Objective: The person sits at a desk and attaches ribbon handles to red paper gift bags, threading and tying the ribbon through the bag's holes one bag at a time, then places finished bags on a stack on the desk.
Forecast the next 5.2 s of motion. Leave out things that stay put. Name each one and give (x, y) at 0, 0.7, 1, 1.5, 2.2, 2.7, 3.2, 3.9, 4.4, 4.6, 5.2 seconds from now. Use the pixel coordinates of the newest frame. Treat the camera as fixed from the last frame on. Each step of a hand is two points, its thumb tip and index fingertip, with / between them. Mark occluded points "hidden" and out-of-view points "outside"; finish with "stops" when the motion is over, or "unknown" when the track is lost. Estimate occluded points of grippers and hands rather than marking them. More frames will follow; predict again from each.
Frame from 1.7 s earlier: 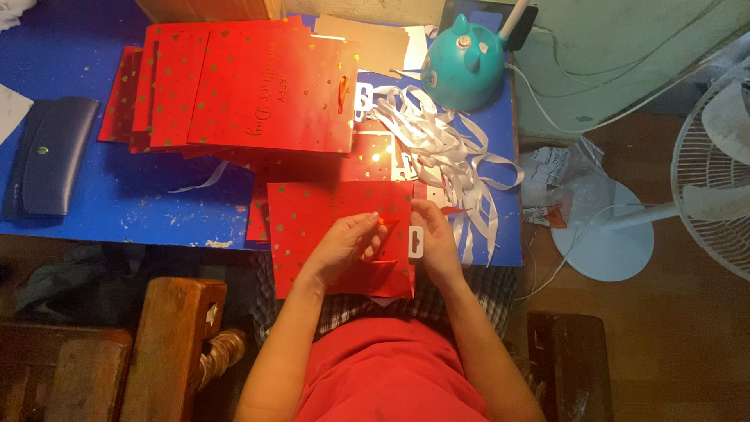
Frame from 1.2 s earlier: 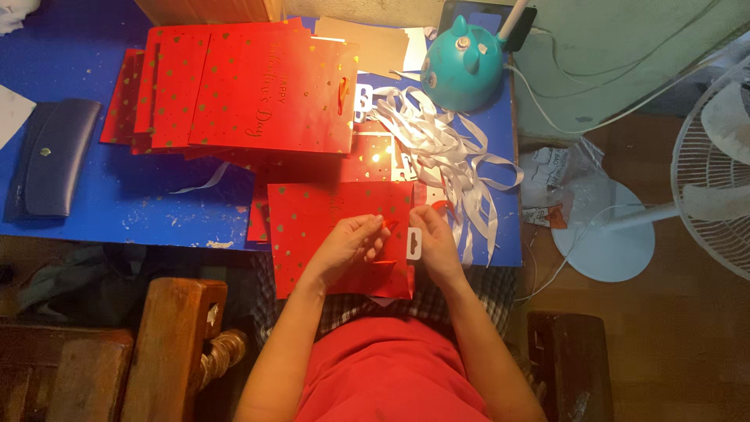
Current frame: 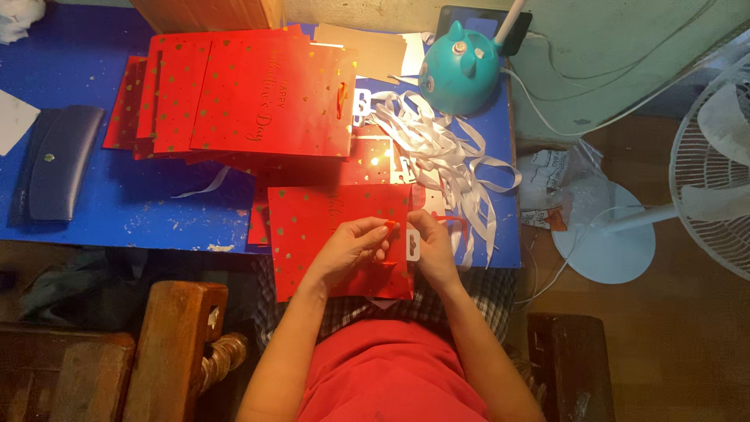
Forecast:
red gift bag with gold hearts: (341, 243) (341, 242) (342, 242) (343, 236) (345, 237) (353, 242) (358, 241) (354, 237) (295, 136) (285, 134) (282, 127)
red ribbon: (398, 224) (430, 217) (457, 219) (463, 217) (485, 224) hidden hidden (405, 220) (373, 134) (350, 146) (348, 134)
left hand: (383, 227)/(395, 228) (384, 224)/(392, 234) (391, 227)/(394, 230) (417, 264)/(394, 220) (395, 243)/(379, 245) (398, 263)/(382, 268) (388, 261)/(375, 271) (408, 266)/(400, 248) (402, 275)/(400, 275) (382, 254)/(381, 254) (345, 208)/(341, 196)
right hand: (403, 227)/(398, 223) (407, 225)/(404, 220) (423, 217)/(418, 219) (429, 214)/(422, 216) (515, 208)/(514, 199) (407, 252)/(398, 245) (411, 283)/(401, 273) (423, 266)/(443, 206) (391, 163)/(399, 131) (361, 182)/(383, 148) (353, 195)/(349, 166)

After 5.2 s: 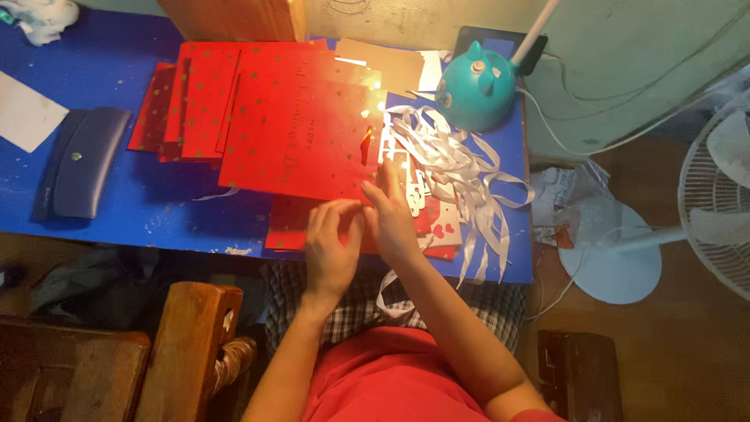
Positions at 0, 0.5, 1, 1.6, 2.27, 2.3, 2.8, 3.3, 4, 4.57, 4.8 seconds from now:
red gift bag with gold hearts: (302, 136) (273, 100) stops
red ribbon: (366, 145) (332, 110) stops
red gift bag with gold hearts: (335, 209) (335, 209) (335, 209) (342, 203) (369, 213) (373, 217) (380, 216) (376, 225) stops
white ribbon: (391, 298) (391, 298) (391, 298) (414, 257) (427, 249) (433, 247) (440, 251) (418, 249) (417, 248) (406, 240) (404, 242)
left hand: (359, 216)/(356, 205) (362, 217)/(337, 170) (408, 240)/(376, 193) (393, 231)/(380, 206) (398, 257)/(402, 229) (401, 260)/(405, 232) (407, 252)/(403, 256) (399, 248)/(397, 254) (404, 249)/(404, 248) (393, 237)/(394, 237) (404, 252)/(402, 246)
right hand: (366, 204)/(363, 176) (352, 192)/(358, 157) (460, 227)/(458, 217) (425, 246)/(433, 242) (440, 237)/(441, 227) (437, 237)/(438, 227) (441, 234)/(439, 223) (418, 256)/(420, 251) stops

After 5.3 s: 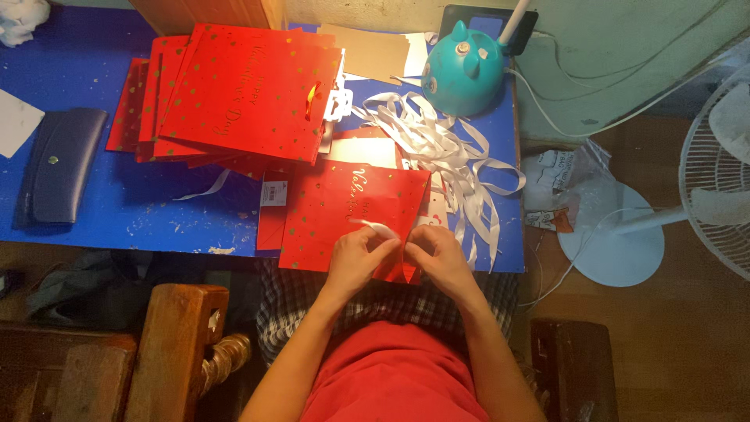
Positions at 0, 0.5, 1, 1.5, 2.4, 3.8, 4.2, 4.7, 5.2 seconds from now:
white ribbon: (379, 229) (371, 222) (361, 218) (350, 216) (364, 259) (374, 286) stops
left hand: (394, 241)/(391, 238) (396, 242)/(388, 242) (394, 239)/(388, 239) (373, 221)/(379, 224) (353, 254)/(359, 252) (397, 216)/(403, 204) (398, 217)/(405, 209) (397, 216)/(402, 210) (394, 213)/(398, 208)
right hand: (407, 247)/(408, 243) (408, 248)/(411, 241) (407, 246)/(411, 242) (409, 245)/(413, 243) (409, 241)/(403, 229) (405, 242)/(421, 210) stops

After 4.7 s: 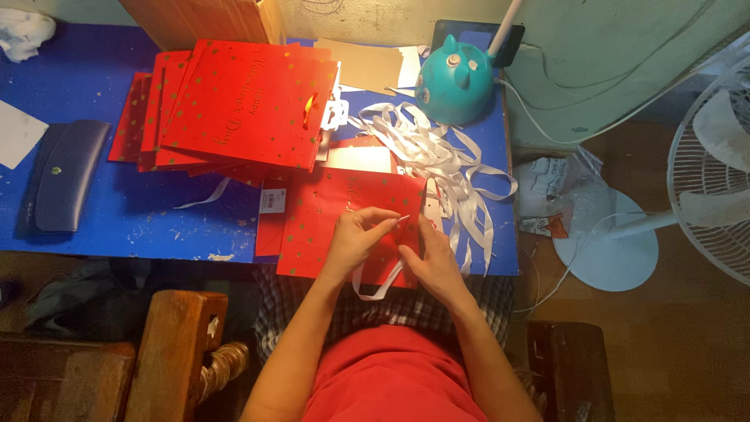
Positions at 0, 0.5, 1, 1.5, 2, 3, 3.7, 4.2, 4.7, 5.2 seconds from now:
red gift bag with gold hearts: (350, 226) (351, 226) (351, 227) (343, 248) (343, 248) (342, 248) (342, 247) (343, 246) (342, 248) (343, 263)
white ribbon: (370, 294) (371, 294) (377, 298) (371, 307) (367, 307) (395, 256) (403, 237) (418, 227) (440, 229) (404, 233)
left hand: (393, 222)/(398, 217) (390, 220)/(395, 215) (400, 221)/(402, 217) (398, 240)/(392, 241) (406, 237)/(387, 240) (404, 234)/(391, 236) (405, 234)/(391, 235) (403, 232)/(394, 236) (405, 232)/(395, 239) (395, 233)/(386, 241)
right hand: (401, 249)/(412, 213) (400, 249)/(413, 212) (400, 252)/(419, 211) (414, 246)/(401, 241) (408, 240)/(407, 236) (419, 231)/(417, 226) (407, 239)/(410, 230) (436, 227)/(434, 223) (459, 226)/(456, 222) (420, 240)/(414, 223)

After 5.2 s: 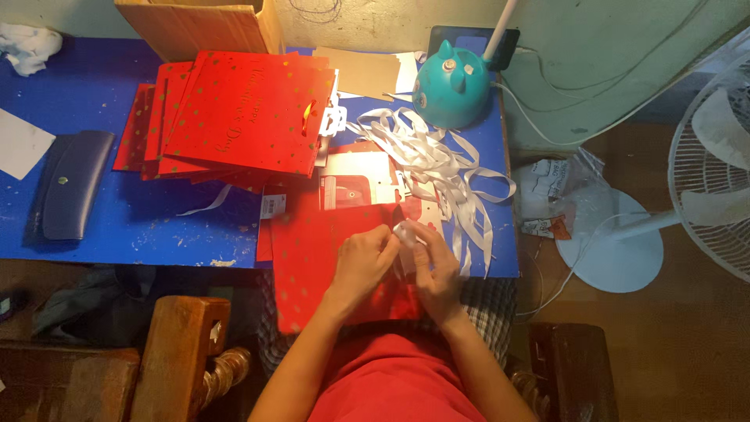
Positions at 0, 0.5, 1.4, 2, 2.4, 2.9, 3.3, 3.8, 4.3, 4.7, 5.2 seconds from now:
red gift bag with gold hearts: (345, 267) (350, 268) (348, 283) (343, 292) (332, 274) (339, 250) (333, 249) (331, 236) (333, 233) (338, 227) (339, 226)
white ribbon: (404, 237) (397, 281) (387, 294) (392, 299) hidden hidden hidden hidden hidden hidden hidden
white ribbon: hidden hidden hidden hidden hidden hidden hidden hidden (441, 199) (420, 203) (408, 209)
left hand: (395, 236)/(387, 245) (393, 243)/(376, 260) (385, 253)/(367, 267) (397, 260)/(389, 268) (402, 350)/(393, 346) (405, 255)/(393, 248) (412, 261)/(388, 239) (401, 254)/(383, 231) (388, 242)/(384, 232) (383, 237)/(385, 227) (382, 238)/(391, 232)
right hand: (420, 243)/(414, 226) (385, 300)/(380, 304) (412, 262)/(413, 222) (406, 271)/(401, 246) (408, 271)/(408, 259) (408, 268)/(399, 273) (409, 272)/(400, 248) (402, 276)/(398, 245) (444, 209)/(443, 199) (433, 212)/(437, 203) (404, 238)/(399, 234)

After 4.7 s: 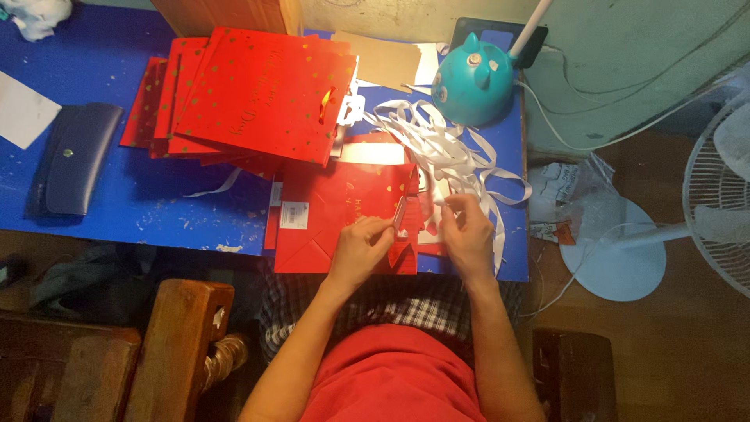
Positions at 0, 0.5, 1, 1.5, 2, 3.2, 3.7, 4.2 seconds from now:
white ribbon: (430, 199) (418, 205) (418, 206) (418, 210) (417, 210) (392, 236) (375, 241) (380, 241)
left hand: (390, 231)/(393, 222) (390, 232)/(398, 227) (393, 233)/(398, 227) (391, 239)/(396, 236) (380, 229)/(383, 229) (391, 243)/(392, 238) (361, 203)/(369, 211) (394, 252)/(392, 240)
right hand: (443, 210)/(448, 201) (412, 234)/(406, 229) (406, 233)/(405, 231) (402, 244)/(405, 242) (399, 242)/(404, 237) (402, 247)/(407, 244) (401, 247)/(408, 245) (403, 248)/(400, 235)

